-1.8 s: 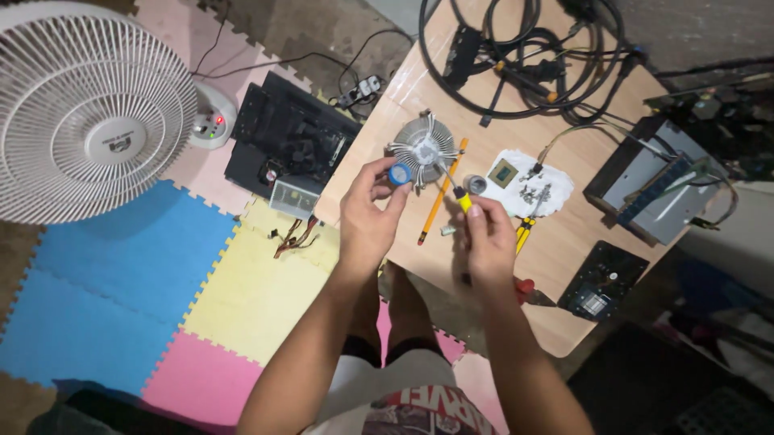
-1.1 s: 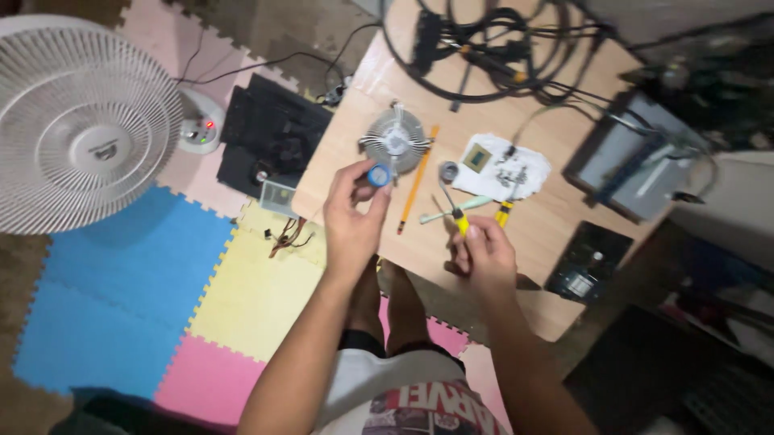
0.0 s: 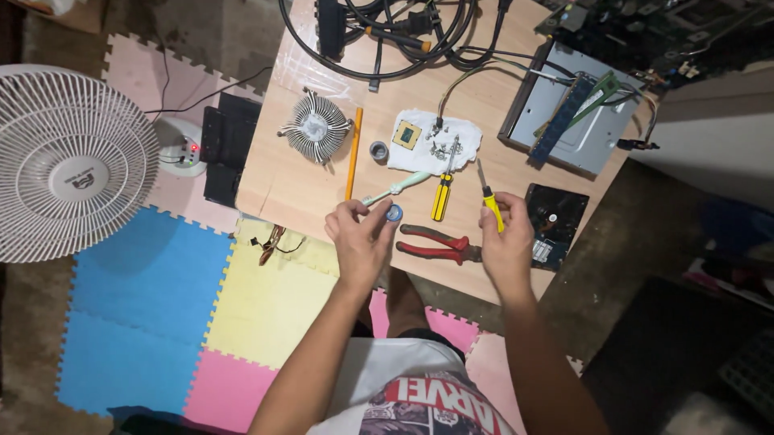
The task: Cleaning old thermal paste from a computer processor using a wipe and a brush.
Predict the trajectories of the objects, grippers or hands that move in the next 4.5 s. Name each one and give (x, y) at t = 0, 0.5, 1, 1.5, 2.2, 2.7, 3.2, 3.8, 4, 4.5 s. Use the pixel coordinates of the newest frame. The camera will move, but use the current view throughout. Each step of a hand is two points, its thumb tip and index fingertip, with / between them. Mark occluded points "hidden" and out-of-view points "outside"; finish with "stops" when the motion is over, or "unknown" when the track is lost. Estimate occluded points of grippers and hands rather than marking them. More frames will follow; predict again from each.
yellow screwdriver with black collar: (490, 201) (499, 195) (497, 191) (496, 190) (520, 182) (518, 184) (520, 183) (522, 187) (535, 199) (518, 183)
white wipe: (434, 143) (434, 143) (434, 143) (450, 130) (474, 141) (421, 118) (420, 119) (421, 118) (476, 146) (474, 140)
left hand: (395, 223)/(387, 201) (475, 186)/(469, 165) (479, 163)/(473, 157) (483, 163)/(487, 149) (482, 165)/(499, 144) (488, 157)/(493, 155) (489, 156)/(489, 157) (488, 158)/(491, 153) (470, 160)/(471, 156) (472, 158)/(473, 152)
right hand: (486, 209)/(495, 198) (500, 210)/(497, 201) (498, 203)/(490, 196) (498, 204)/(491, 197) (520, 194)/(515, 184) (518, 194)/(512, 184) (517, 194)/(513, 187) (521, 199)/(518, 191) (540, 210)/(531, 203) (519, 193)/(514, 187)

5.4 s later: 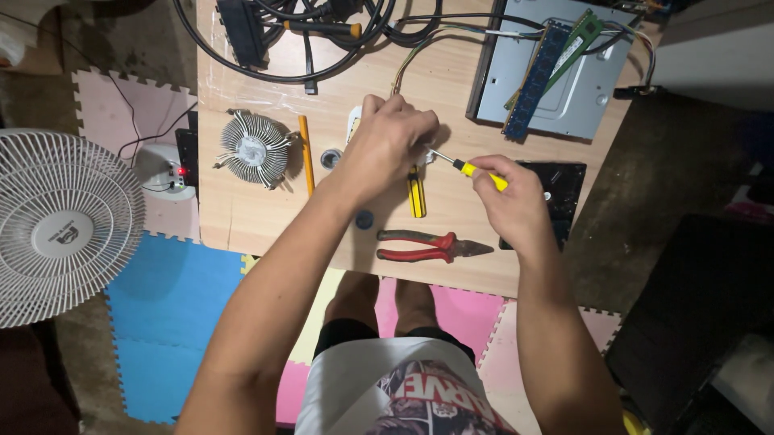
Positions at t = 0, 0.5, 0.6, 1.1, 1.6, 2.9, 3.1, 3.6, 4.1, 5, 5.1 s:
blue jar cap: (364, 219) (364, 219) (364, 219) hidden hidden (349, 203) (344, 194) (329, 229) (324, 246) (359, 245) (373, 237)
small gray thermal paste jar: (331, 158) (331, 158) (331, 158) (331, 158) (331, 158) (318, 176) (321, 188) (324, 226) (313, 248) (331, 256) (336, 256)
yellow screwdriver with black collar: (467, 169) (469, 168) (470, 168) (475, 175) (487, 179) (447, 187) stops
white wipe: (357, 120) (366, 119) (366, 119) (368, 120) (373, 150) stops
left hand: (426, 148)/(432, 140) (429, 156)/(449, 140) (428, 156)/(447, 140) (433, 158)/(453, 139) (441, 150)/(464, 124) (318, 184)/(291, 159) (320, 194)/(285, 168) (319, 238)/(298, 212) (313, 258)/(299, 240) (336, 273)/(320, 248) (339, 272)/(324, 249)
right hand: (479, 175)/(473, 164) (479, 171)/(474, 164) (479, 172)/(474, 165) (485, 179)/(479, 171) (492, 192)/(495, 176) (354, 209)/(358, 187) (351, 204)/(355, 179) (336, 240)/(332, 209) (337, 257)/(334, 228) (370, 262)/(367, 224) (382, 247)/(381, 225)

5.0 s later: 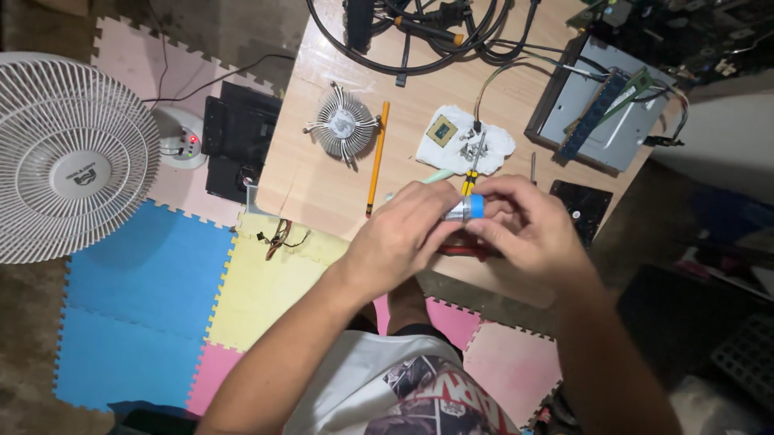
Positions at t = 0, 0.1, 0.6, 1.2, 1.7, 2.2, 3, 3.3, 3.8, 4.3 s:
blue jar cap: (476, 207) (480, 204) (484, 199) (466, 185) (469, 187) (468, 177) outside outside outside outside
small gray thermal paste jar: (458, 209) (466, 209) (477, 201) (453, 188) (454, 191) (454, 180) hidden hidden (552, 7) (552, 7)
left hand: (457, 226)/(456, 198) (463, 225)/(463, 199) (480, 215)/(479, 188) (461, 199)/(457, 176) (461, 204)/(456, 181) (467, 190)/(464, 171) (445, 107)/(443, 80) (449, 122)/(445, 107) (458, 162)/(493, 157) (337, 185)/(257, 125)
right hand: (474, 227)/(477, 192) (481, 217)/(480, 198) (496, 186)/(490, 196) (487, 183)/(478, 168) (480, 179)/(474, 180) (479, 180)/(474, 169) outside (551, 9)/outside (459, 241)/(474, 194) (492, 194)/(511, 163)

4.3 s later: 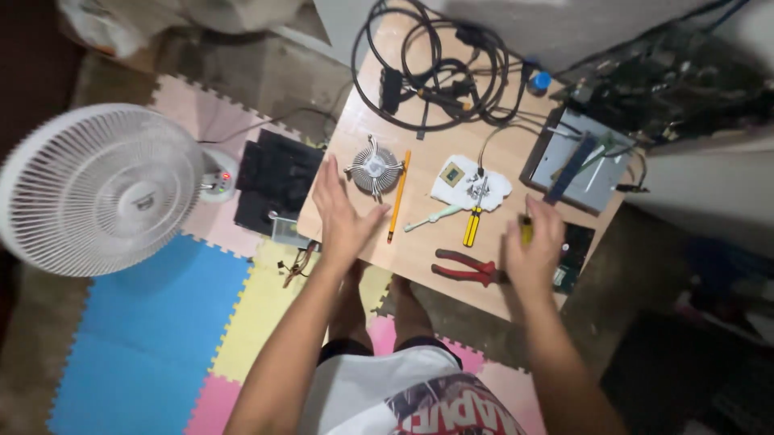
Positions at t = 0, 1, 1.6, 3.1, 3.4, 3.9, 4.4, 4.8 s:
square computer processor: (451, 174) (475, 170) (540, 180) (439, 215) (447, 223) (415, 210) (451, 202) (449, 205)
white wipe: (470, 185) (470, 185) (470, 185) (470, 185) (470, 185) (470, 185) (501, 185) (497, 183)
left hand: (388, 208)/(335, 158) (388, 184)/(335, 142) (384, 188)/(333, 146) (452, 212)/(448, 177) (449, 189)/(474, 191) (418, 186)/(442, 183) (456, 179)/(476, 177) (470, 179)/(486, 178)
right hand: (510, 222)/(526, 199) (454, 170)/(470, 133) (529, 168)/(513, 130) (463, 205)/(456, 200) (475, 217)/(470, 213) (469, 202)/(476, 188) (491, 191)/(493, 185) (489, 195)/(494, 184)

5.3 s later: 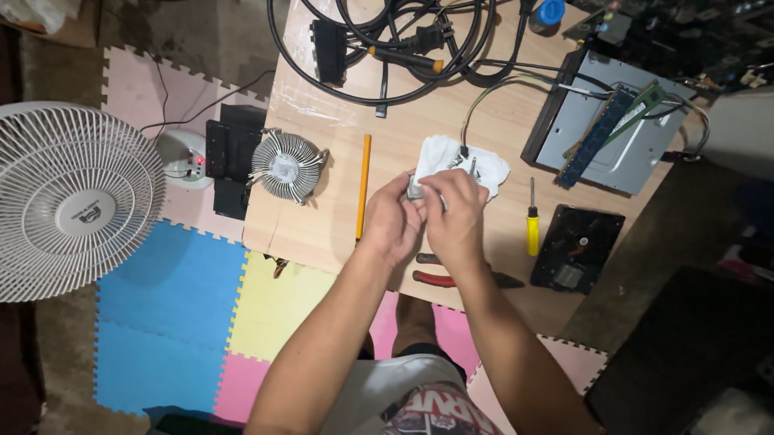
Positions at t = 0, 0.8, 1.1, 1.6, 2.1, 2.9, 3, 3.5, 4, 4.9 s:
right hand: (425, 189)/(423, 184) (414, 197)/(417, 183) (415, 199)/(418, 193) (443, 180)/(448, 176) (426, 192)/(428, 184) (426, 190)/(430, 172) (427, 188)/(425, 172) (441, 179)/(434, 171) (439, 186)/(442, 180) (434, 180)/(436, 175)

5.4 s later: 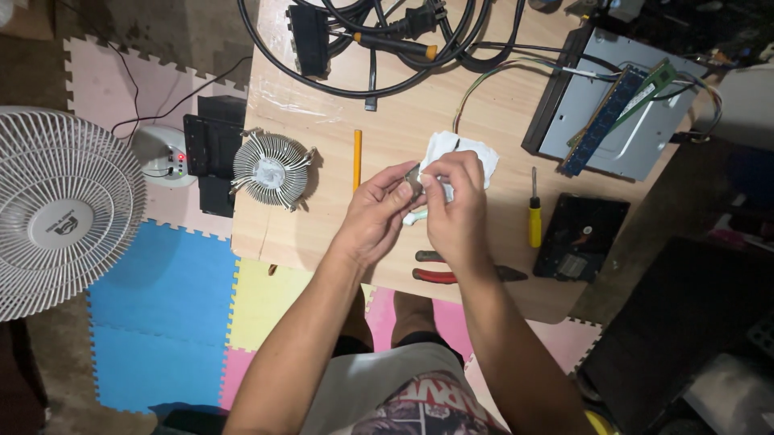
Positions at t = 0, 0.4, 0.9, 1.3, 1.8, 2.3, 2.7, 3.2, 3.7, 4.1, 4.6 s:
yellow and black striped screwdriver: (459, 197) (459, 197) (459, 197) (459, 197) (459, 237) (462, 241) stops
square computer processor: (414, 180) (417, 186) (404, 177) (410, 180) (418, 181) (411, 191) (410, 198) (400, 211) (380, 225) (349, 227) (340, 221)
white wipe: (455, 151) (453, 149) (457, 155) (450, 165) (444, 163) (426, 172) (425, 178) (424, 187) (403, 201) (372, 197) (362, 192)
left hand: (406, 186)/(416, 166) (410, 192)/(420, 170) (397, 181)/(404, 162) (402, 184)/(411, 165) (417, 190)/(417, 174) (411, 204)/(413, 184) (409, 213)/(410, 192) (397, 227)/(400, 203) (373, 244)/(380, 212) (342, 242)/(348, 207) (329, 236)/(339, 200)
right hand: (428, 176)/(430, 172) (429, 174)/(433, 171) (447, 174)/(442, 164) (490, 182)/(487, 172) (472, 192)/(480, 170) (465, 178)/(443, 148) (465, 169)/(442, 144) (473, 163)/(451, 141) (472, 162)/(447, 140) (488, 163)/(465, 142) (483, 174)/(465, 153)

